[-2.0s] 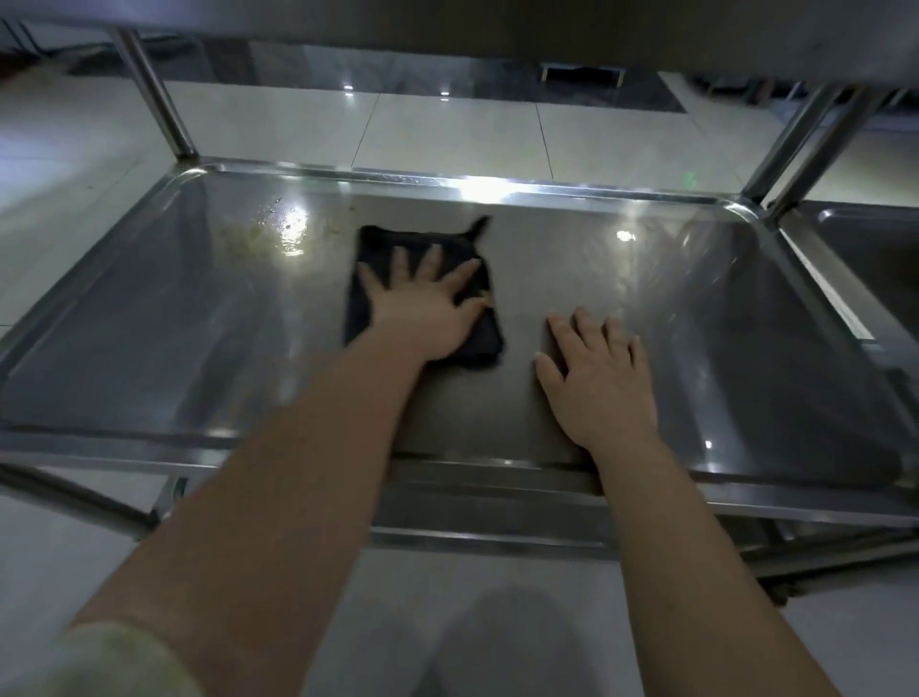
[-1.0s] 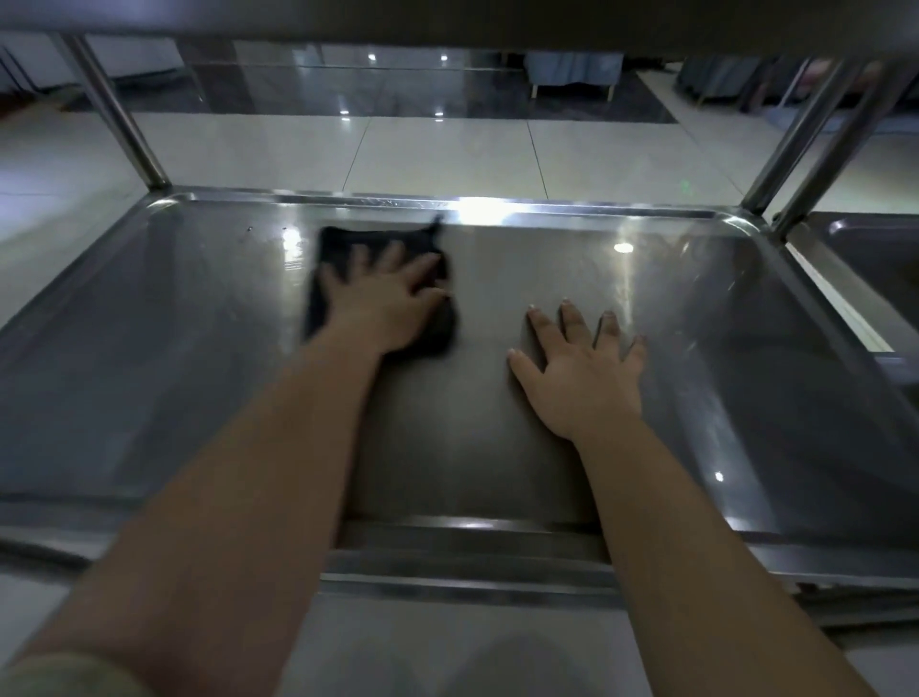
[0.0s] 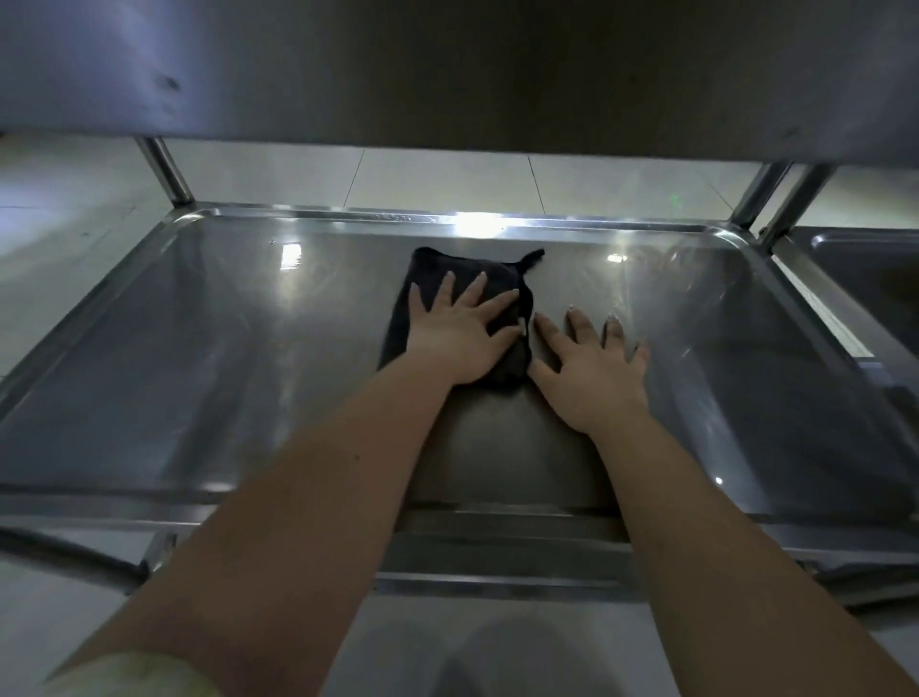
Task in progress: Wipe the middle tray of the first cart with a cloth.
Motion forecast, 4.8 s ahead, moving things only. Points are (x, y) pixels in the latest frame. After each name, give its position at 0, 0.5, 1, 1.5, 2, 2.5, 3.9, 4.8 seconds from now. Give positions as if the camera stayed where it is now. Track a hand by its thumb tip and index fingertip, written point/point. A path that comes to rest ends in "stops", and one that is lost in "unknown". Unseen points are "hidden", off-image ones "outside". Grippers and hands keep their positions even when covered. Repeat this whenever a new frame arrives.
dark cleaning cloth with hanging loop: (459, 319) (226, 335) (295, 343) (87, 356) (295, 390) (389, 410) (68, 421) (526, 441)
left hand: (519, 328)/(515, 290) (289, 327)/(281, 291) (351, 338)/(350, 298) (153, 340)/(146, 303) (363, 391)/(358, 337) (455, 417)/(454, 364) (162, 407)/(137, 364) (500, 470)/(459, 417)
right hand: (527, 355)/(541, 310) (501, 353)/(524, 314) (376, 369)/(399, 322) (390, 364)/(404, 321) (383, 380)/(402, 335) (470, 432)/(480, 370) (471, 433)/(496, 372) (526, 401)/(476, 371)

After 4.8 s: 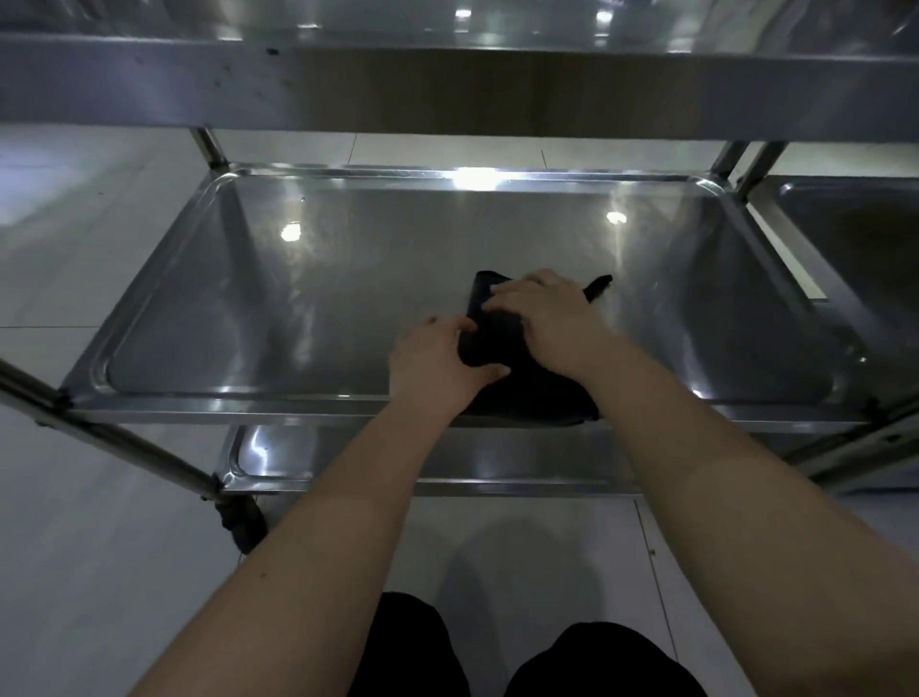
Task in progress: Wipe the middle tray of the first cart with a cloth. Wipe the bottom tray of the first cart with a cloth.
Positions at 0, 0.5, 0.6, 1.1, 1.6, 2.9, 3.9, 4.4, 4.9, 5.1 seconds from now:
dark cleaning cloth with hanging loop: (527, 349) (537, 353) (542, 353) (693, 455) (648, 552) (641, 416) (615, 393) (530, 393) (532, 433) (583, 432)
left hand: (507, 368)/(474, 332) (490, 370)/(469, 362) (492, 349)/(483, 338) (631, 431)/(660, 413) (613, 537)/(609, 527) (502, 443)/(506, 414) (479, 412)/(473, 385) stops
right hand: (527, 319)/(488, 297) (527, 316)/(508, 288) (560, 305)/(542, 282) (793, 437)/(768, 397) (689, 534)/(673, 518) (606, 415)/(616, 390) (583, 392)/(588, 369) (505, 403)/(503, 376) (501, 443)/(504, 411) (555, 437)/(558, 408)

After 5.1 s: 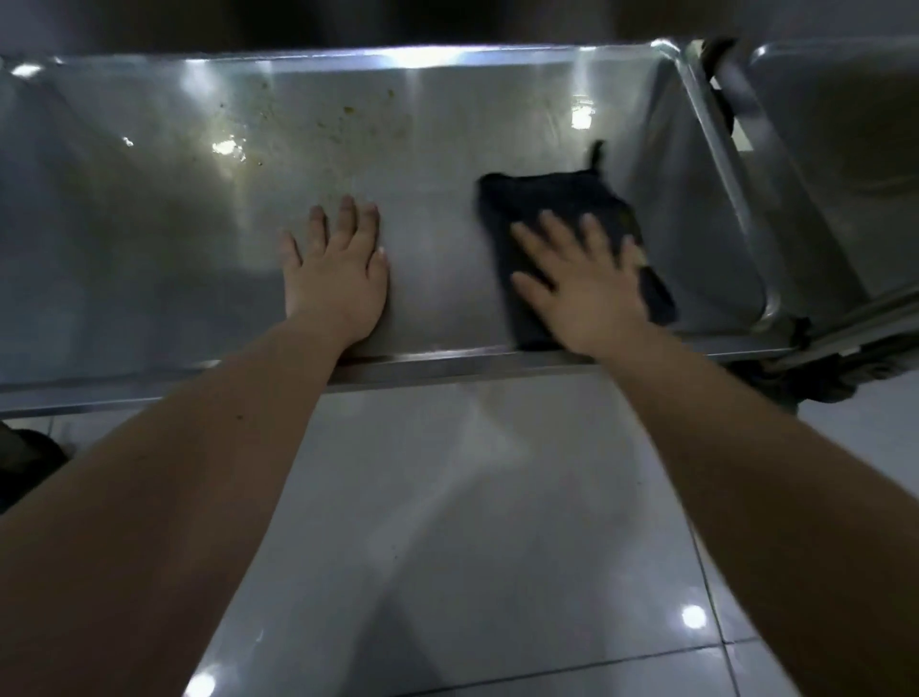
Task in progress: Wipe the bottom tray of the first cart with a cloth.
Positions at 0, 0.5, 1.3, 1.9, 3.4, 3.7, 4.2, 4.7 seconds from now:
dark cleaning cloth with hanging loop: (572, 259) (413, 285) (153, 293) (277, 294) outside outside (32, 234) (52, 216)
left hand: (376, 247)/(365, 199) (346, 244)/(330, 196) (208, 300)/(172, 247) (323, 315)/(311, 253) (42, 334)/outside (41, 333)/(2, 285) (109, 233)/(71, 195) (107, 221)/(71, 176)
right hand: (522, 272)/(525, 222) (344, 321)/(351, 260) (440, 311)/(451, 257) (438, 316)/(447, 261) (230, 340)/(237, 273) (216, 346)/(191, 297) (222, 347)/(234, 275) (218, 347)/(238, 274)

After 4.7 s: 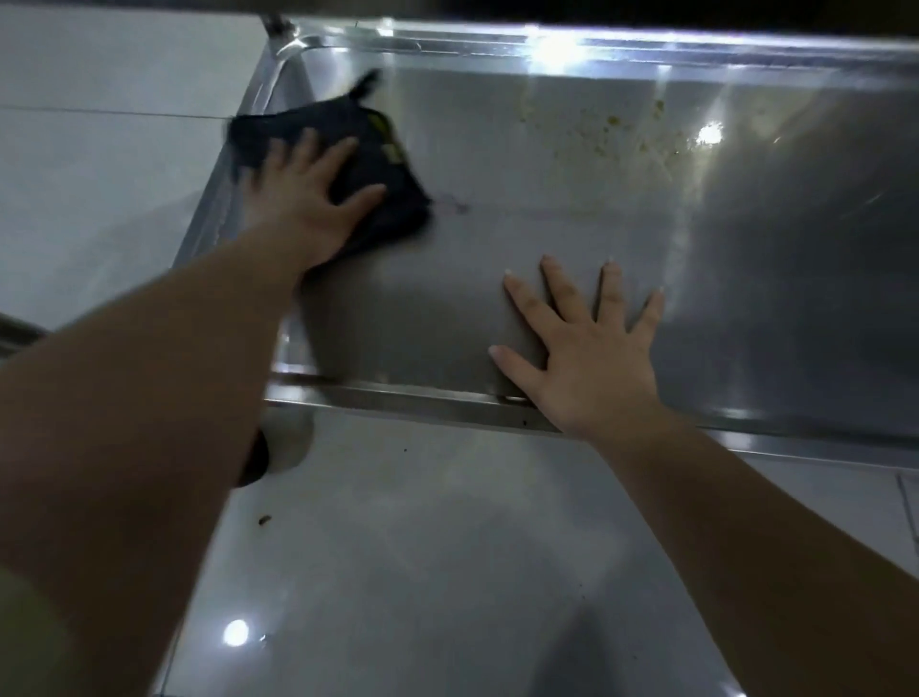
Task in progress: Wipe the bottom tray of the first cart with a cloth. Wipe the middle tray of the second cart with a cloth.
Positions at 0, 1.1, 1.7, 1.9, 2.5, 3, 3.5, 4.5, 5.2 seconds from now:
dark cleaning cloth with hanging loop: (327, 180) (308, 176) (683, 316) (715, 335) (766, 363) hidden hidden hidden hidden
left hand: (378, 192)/(346, 143) (365, 190)/(338, 142) (754, 393)/(736, 308) (776, 439)/(752, 336) (726, 411)/(717, 377) unknown
right hand: (494, 343)/(514, 267) (489, 341)/(511, 263) (731, 327)/(714, 271) (754, 406)/(742, 338) (873, 444)/(850, 415) unknown

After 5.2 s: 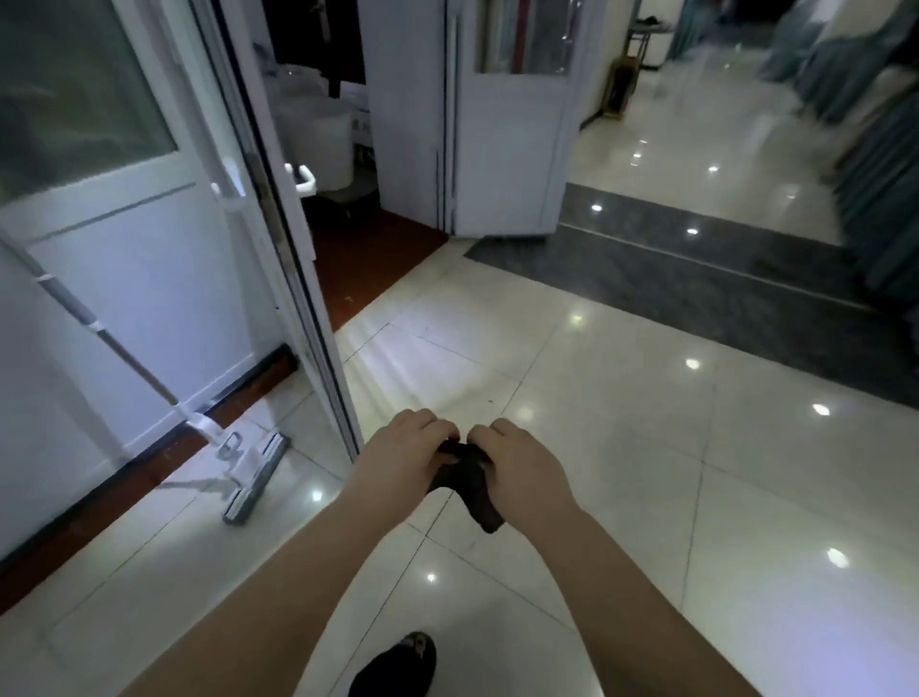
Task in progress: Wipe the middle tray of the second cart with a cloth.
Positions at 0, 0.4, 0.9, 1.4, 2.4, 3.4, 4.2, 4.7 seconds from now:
dark cleaning cloth with hanging loop: (465, 476) (656, 329) (897, 300) outside outside outside outside outside
left hand: (448, 455)/(449, 445) (637, 304)/(642, 313) (885, 272)/(892, 272) outside outside outside outside outside
right hand: (483, 471)/(477, 458) (693, 339)/(684, 323) outside outside outside outside outside outside

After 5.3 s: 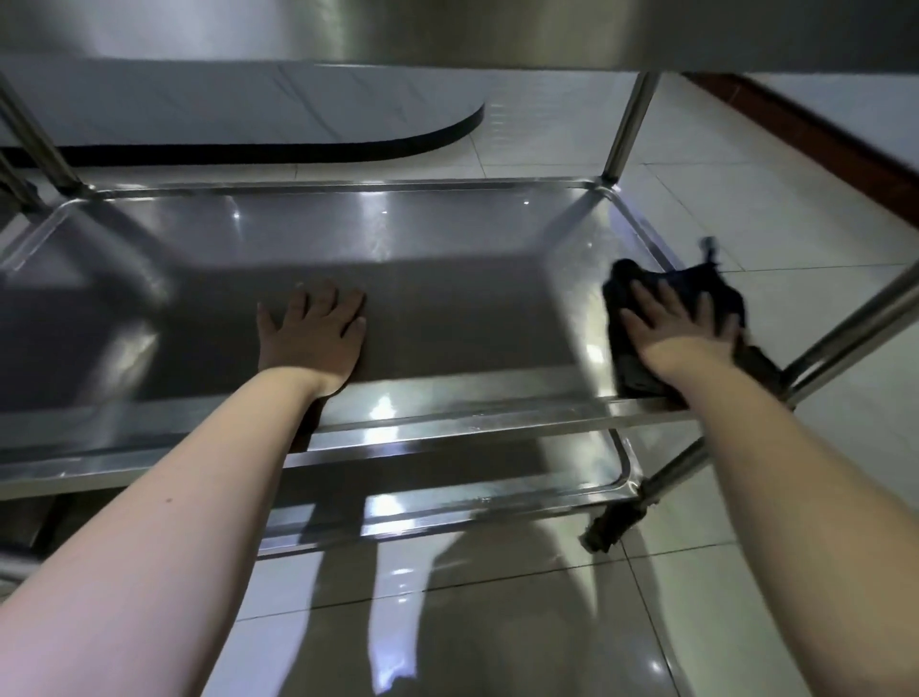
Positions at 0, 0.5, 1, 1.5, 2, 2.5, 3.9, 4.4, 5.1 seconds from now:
dark cleaning cloth with hanging loop: (686, 333) (407, 363) (293, 347) (346, 351) (6, 383) (298, 359) (399, 414) (432, 596) (506, 478)
left hand: (356, 315)/(357, 285) (341, 301)/(340, 266) (357, 333)/(347, 296) (412, 342)/(417, 309) (95, 359)/(81, 324) (360, 354)/(367, 319) (326, 502)/(356, 443) (393, 621)/(411, 597) (459, 532)/(469, 483)
right hand: (622, 316)/(635, 286) (353, 342)/(349, 298) (438, 359)/(442, 318) (429, 368)/(435, 319) (419, 370)/(426, 325) (436, 364)/(432, 322) (438, 480)/(397, 432) (472, 602)/(438, 582) (531, 531)/(520, 499)

